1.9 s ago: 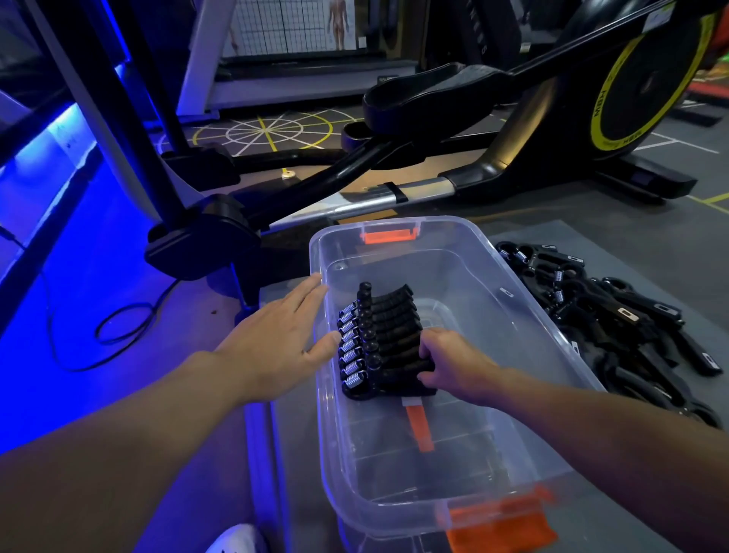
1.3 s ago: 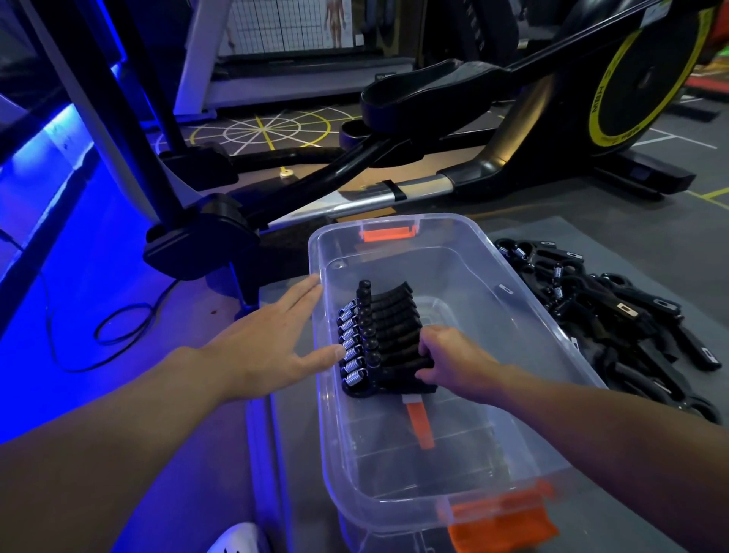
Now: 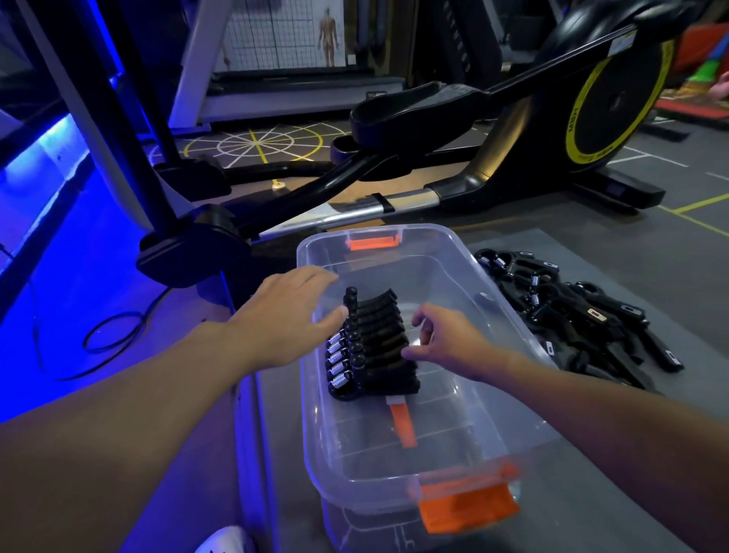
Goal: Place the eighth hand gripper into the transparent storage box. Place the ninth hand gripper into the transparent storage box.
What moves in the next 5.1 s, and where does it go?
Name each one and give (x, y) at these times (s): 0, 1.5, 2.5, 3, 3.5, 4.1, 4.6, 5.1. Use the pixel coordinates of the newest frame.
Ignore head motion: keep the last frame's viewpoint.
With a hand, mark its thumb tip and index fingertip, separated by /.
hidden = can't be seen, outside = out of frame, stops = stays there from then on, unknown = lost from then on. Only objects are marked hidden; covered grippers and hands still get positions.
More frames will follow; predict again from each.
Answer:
black hand gripper with spring: hidden (570, 381) (566, 377) (583, 260) (543, 258) (442, 296) (410, 274) (404, 307)
left hand: (349, 307)/(338, 274) (575, 352)/(539, 316) (569, 347)/(541, 321) (528, 316)/(568, 260) (506, 268)/(522, 245) (413, 277)/(435, 248) (370, 247)/(383, 226) (398, 288)/(395, 269)
right hand: (402, 353)/(415, 330) (561, 407)/(583, 377) (544, 399)/(577, 377) (565, 296)/(619, 260) (533, 298)/(570, 237) (457, 274)/(455, 245) (449, 299)/(446, 276) (439, 294)/(434, 277)

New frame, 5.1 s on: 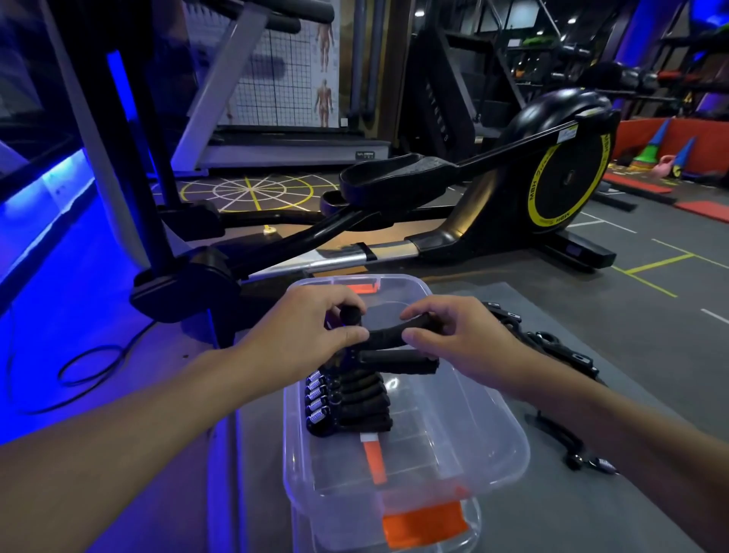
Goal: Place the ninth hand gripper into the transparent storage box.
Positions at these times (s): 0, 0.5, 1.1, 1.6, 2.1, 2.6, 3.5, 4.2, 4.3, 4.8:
black hand gripper with spring: (374, 345) (368, 361) (356, 411) (354, 424) (351, 428) stops
left hand: (370, 329)/(368, 313) (362, 350)/(360, 336) (319, 369)/(325, 349) (308, 389)/(321, 353) (310, 390)/(321, 356) (305, 395)/(311, 351) (304, 405)/(303, 341) (321, 386)/(321, 334) (346, 376)/(344, 335) (506, 397)/(496, 364)
right hand: (403, 335)/(399, 321) (410, 346)/(401, 337) (395, 402)/(385, 393) (385, 420)/(374, 409) (384, 419)/(379, 410) (383, 422)/(392, 405) (381, 420)/(390, 404) (385, 414)/(381, 397) (390, 392)/(383, 382) (534, 424)/(537, 427)

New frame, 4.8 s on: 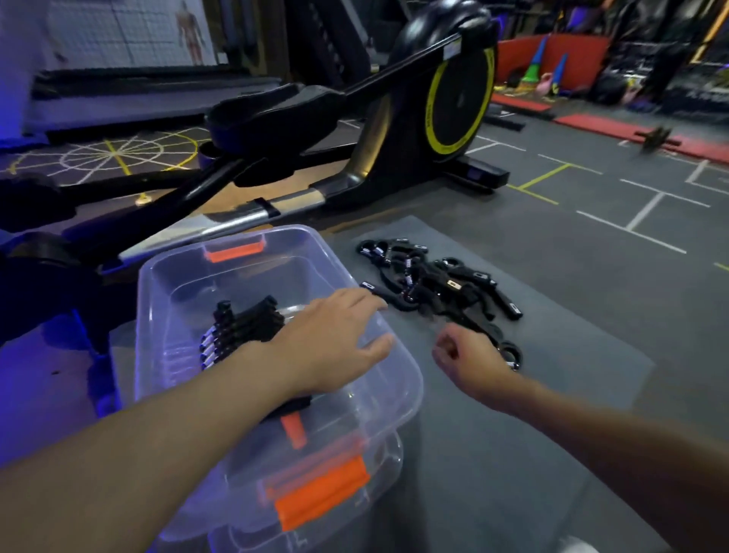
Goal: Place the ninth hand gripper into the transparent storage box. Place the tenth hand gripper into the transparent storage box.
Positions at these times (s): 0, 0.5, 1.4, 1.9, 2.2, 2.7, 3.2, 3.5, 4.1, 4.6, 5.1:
black hand gripper with spring: (497, 348) (485, 351) (455, 358) (432, 266) (366, 240) (268, 289) (250, 328) (245, 307) (223, 335) (223, 350) (239, 374)
left hand: (396, 335)/(387, 302) (417, 353)/(403, 321) (417, 353)/(409, 329) (382, 286)/(379, 265) (353, 248)/(337, 230) (260, 256)/(267, 230) (255, 283)/(266, 252) (239, 304)/(237, 264) (219, 306)/(212, 299) (218, 323)/(213, 323) (157, 353)/(170, 337)
right hand: (437, 350)/(440, 352) (482, 372)/(500, 357) (456, 375)/(474, 342) (431, 290)/(460, 265) (376, 275)/(408, 243) (312, 272)/(335, 238) (302, 287)/(296, 260) (310, 283)/(309, 269) (281, 310)/(270, 276) (275, 325)/(263, 314) (289, 348)/(277, 340)

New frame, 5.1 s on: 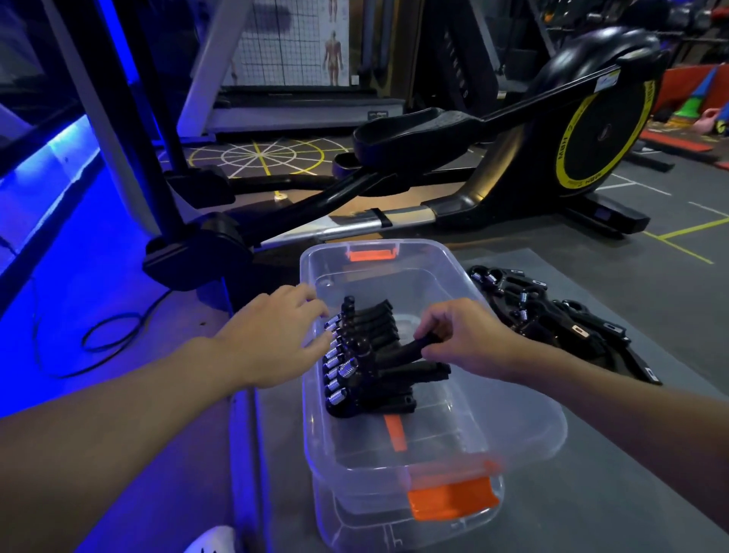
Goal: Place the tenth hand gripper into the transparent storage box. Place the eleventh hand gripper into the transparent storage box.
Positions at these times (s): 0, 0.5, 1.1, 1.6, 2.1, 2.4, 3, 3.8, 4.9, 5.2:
black hand gripper with spring: (390, 365) (374, 397) (371, 407) (369, 412) stops
left hand: (332, 330)/(327, 318) (324, 354)/(321, 314) (325, 354)/(320, 313) (323, 367)/(318, 305) (328, 376)/(318, 305) (325, 377)/(320, 305) (327, 378)/(320, 306) (354, 335)/(351, 305) (536, 343)/(510, 311) (534, 343)/(510, 313)
right hand: (424, 353)/(418, 343) (405, 385)/(396, 375) (400, 391)/(393, 383) (407, 396)/(407, 389) (412, 398)/(407, 387) (406, 399)/(409, 387) (405, 399)/(409, 389) (410, 359)/(410, 349) (567, 332)/(590, 318) (568, 337)/(579, 325)

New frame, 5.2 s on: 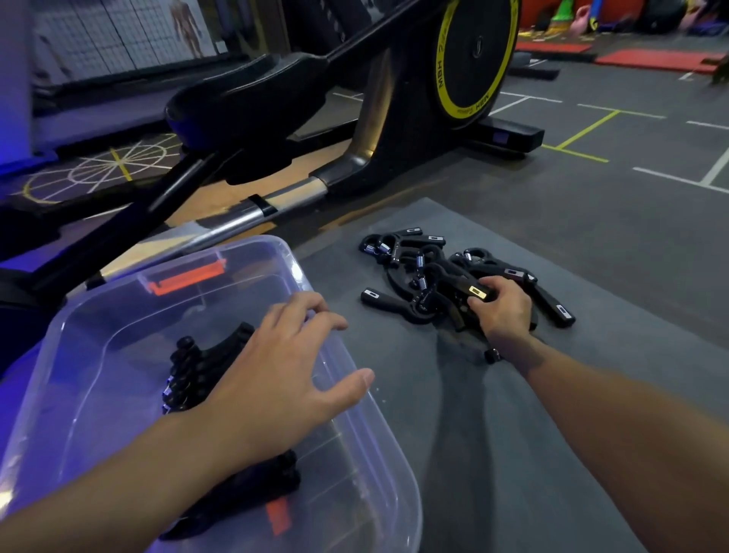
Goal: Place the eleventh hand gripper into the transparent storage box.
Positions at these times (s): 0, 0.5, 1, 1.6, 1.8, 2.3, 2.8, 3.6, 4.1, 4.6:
black hand gripper with spring and counter: (460, 286) (458, 267) (314, 236) (73, 376) (75, 417) (79, 462) (107, 507) (197, 524) (213, 528) (218, 532)
left hand: (371, 375)/(354, 322) (348, 357)/(341, 307) (197, 369)/(198, 280) outside outside (1, 467)/(10, 450) (7, 501)/(31, 464) (5, 544)/(71, 444) outside/(68, 447) outside/(73, 447)
right hand: (469, 299)/(479, 281) (476, 262)/(486, 249) (365, 212)/(383, 193) (173, 325)/(181, 347) (160, 366)/(168, 337) (153, 421)/(108, 395) (182, 459)/(148, 455) (242, 502)/(218, 496) (259, 498)/(249, 486) (276, 490)/(265, 464)

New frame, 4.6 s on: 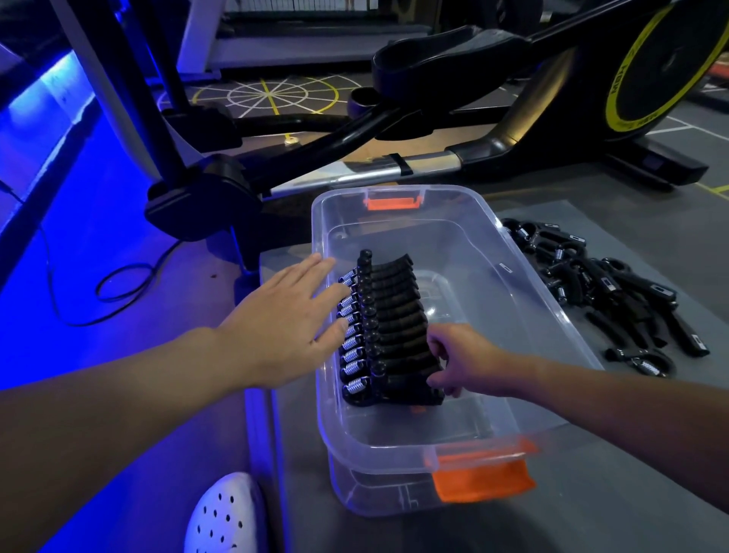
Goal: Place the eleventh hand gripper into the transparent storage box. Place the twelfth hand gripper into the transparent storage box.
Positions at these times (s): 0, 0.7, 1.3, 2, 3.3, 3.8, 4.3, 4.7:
black hand gripper with spring and counter: (600, 285) (600, 285) (600, 285) (600, 285) (600, 285) (600, 285) (602, 273) (591, 272)
left hand: (346, 319)/(347, 287) (345, 319)/(346, 290) (343, 319)/(345, 291) (340, 317)/(340, 290) (453, 273)/(440, 251) (611, 290)/(574, 255) (582, 294)/(548, 270) (575, 293)/(547, 273)
right hand: (436, 377)/(442, 354) (431, 383)/(437, 352) (434, 383)/(438, 350) (423, 384)/(433, 347) (487, 308)/(487, 288) (664, 351)/(668, 347) (600, 293)/(620, 286) (597, 291)/(607, 280)

